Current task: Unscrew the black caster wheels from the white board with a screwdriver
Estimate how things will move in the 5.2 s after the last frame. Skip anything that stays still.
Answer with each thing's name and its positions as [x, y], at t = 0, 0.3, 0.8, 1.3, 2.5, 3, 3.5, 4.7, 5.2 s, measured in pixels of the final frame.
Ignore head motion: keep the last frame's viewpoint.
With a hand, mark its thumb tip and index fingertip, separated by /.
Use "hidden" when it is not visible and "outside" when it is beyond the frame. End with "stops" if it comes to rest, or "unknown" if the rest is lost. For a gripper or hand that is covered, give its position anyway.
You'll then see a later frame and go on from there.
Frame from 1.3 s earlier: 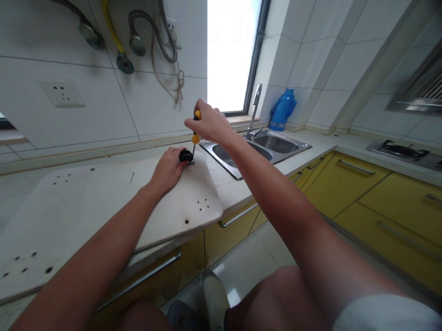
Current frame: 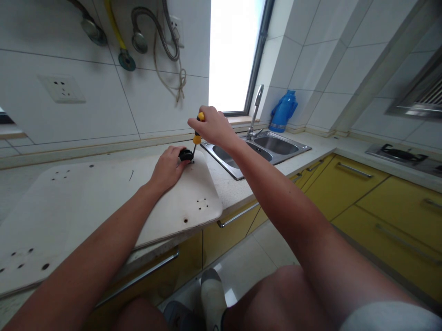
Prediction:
right hand: [190, 120]/[201, 122] [190, 120]/[201, 122] [190, 119]/[200, 123] [188, 113]/[199, 123] [191, 115]/[198, 121] [192, 116]/[197, 122] [196, 127]/[197, 115] [191, 117]/[192, 113] [191, 118]/[190, 108]

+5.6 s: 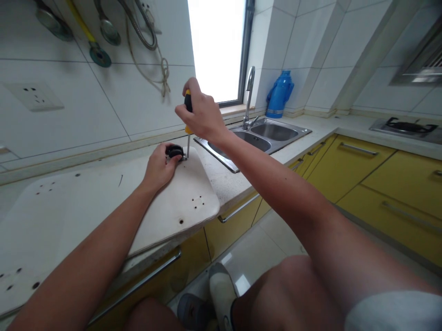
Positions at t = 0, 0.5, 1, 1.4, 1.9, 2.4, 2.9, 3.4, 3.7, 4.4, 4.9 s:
right hand: [183, 105]/[181, 94] [188, 111]/[184, 100] [186, 114]/[182, 105] [179, 112]/[183, 114] [176, 115]/[178, 106] [177, 109]/[171, 92] [176, 109]/[176, 100] [174, 112]/[170, 93] [177, 113]/[168, 96] [174, 114]/[171, 98] [177, 111]/[172, 95]

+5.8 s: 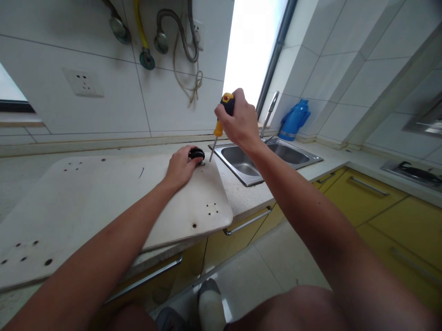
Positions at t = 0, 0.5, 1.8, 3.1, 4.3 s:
yellow and black screwdriver: [220, 124] [237, 153] hidden [211, 122] [196, 118]
left hand: [199, 158]/[199, 149] [199, 158]/[199, 149] [198, 158]/[199, 149] [197, 159]/[198, 150] [205, 167]/[209, 156]
right hand: [219, 107]/[225, 105] [237, 139]/[247, 138] unknown

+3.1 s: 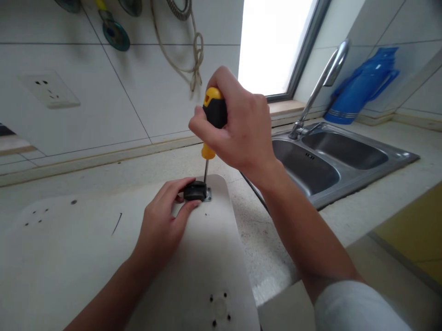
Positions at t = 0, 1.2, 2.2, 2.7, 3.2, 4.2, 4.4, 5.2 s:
yellow and black screwdriver: [210, 138] [171, 144] [155, 149] [162, 149] [123, 155] [160, 150] [156, 148] [160, 149]
black caster wheel: [195, 191] [204, 193] [206, 196] stops
left hand: [195, 197]/[196, 181] [206, 216]/[213, 197] [208, 219]/[213, 210] stops
right hand: [197, 110]/[206, 104] [171, 131]/[151, 110] [150, 124]/[129, 90] [151, 120]/[134, 94] [95, 137]/[88, 93] [150, 111]/[125, 98] [162, 110]/[118, 96] [154, 117]/[129, 94]

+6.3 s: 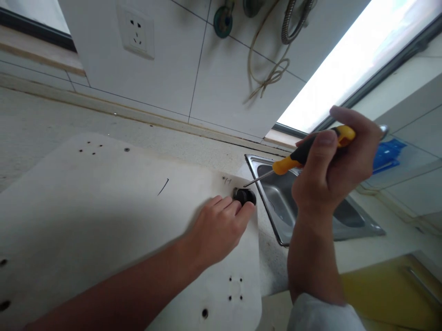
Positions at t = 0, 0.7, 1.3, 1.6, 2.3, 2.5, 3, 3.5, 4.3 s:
yellow and black screwdriver: [297, 159] [262, 169] [256, 172] stops
black caster wheel: [244, 196] [241, 194] [239, 189] [240, 190] [235, 182] [229, 174] [120, 132] outside outside
left hand: [240, 213]/[247, 212] [235, 200]/[234, 192] [238, 196]/[235, 181] [239, 196]/[236, 181] [238, 188]/[230, 175] [234, 179]/[223, 170] [128, 134]/[118, 133] outside outside
right hand: [331, 134]/[327, 111] [280, 163]/[280, 173] [273, 164]/[270, 174] [270, 163]/[268, 174] [269, 165]/[267, 175] [270, 165]/[268, 175] [269, 166]/[269, 176] [264, 173]/[270, 177] [264, 173]/[270, 176]

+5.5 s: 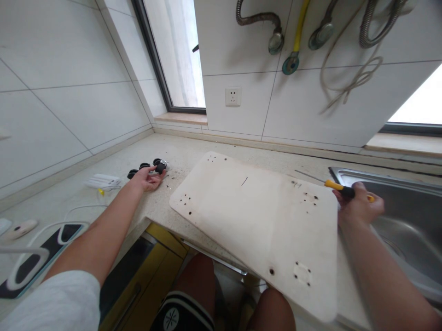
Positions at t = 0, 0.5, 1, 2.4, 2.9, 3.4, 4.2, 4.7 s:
yellow and black screwdriver: [338, 187] [337, 187] [338, 188] [339, 186] [354, 182] [375, 192] [384, 290] [378, 265]
black caster wheel: [160, 168] [162, 160] [170, 159] stops
white board with holes: [247, 212] [247, 212] [247, 212] [247, 212] [247, 212] [234, 204] [234, 200] [238, 202]
left hand: [158, 169]/[161, 168] [166, 159]/[159, 158] [175, 160]/[171, 155] unknown
right hand: [355, 187]/[366, 192] [354, 187]/[366, 192] [358, 183]/[363, 186] [366, 180]/[367, 192] [376, 179]/[369, 183] [375, 189]/[370, 185] [361, 286]/[389, 287] [365, 274]/[380, 262]

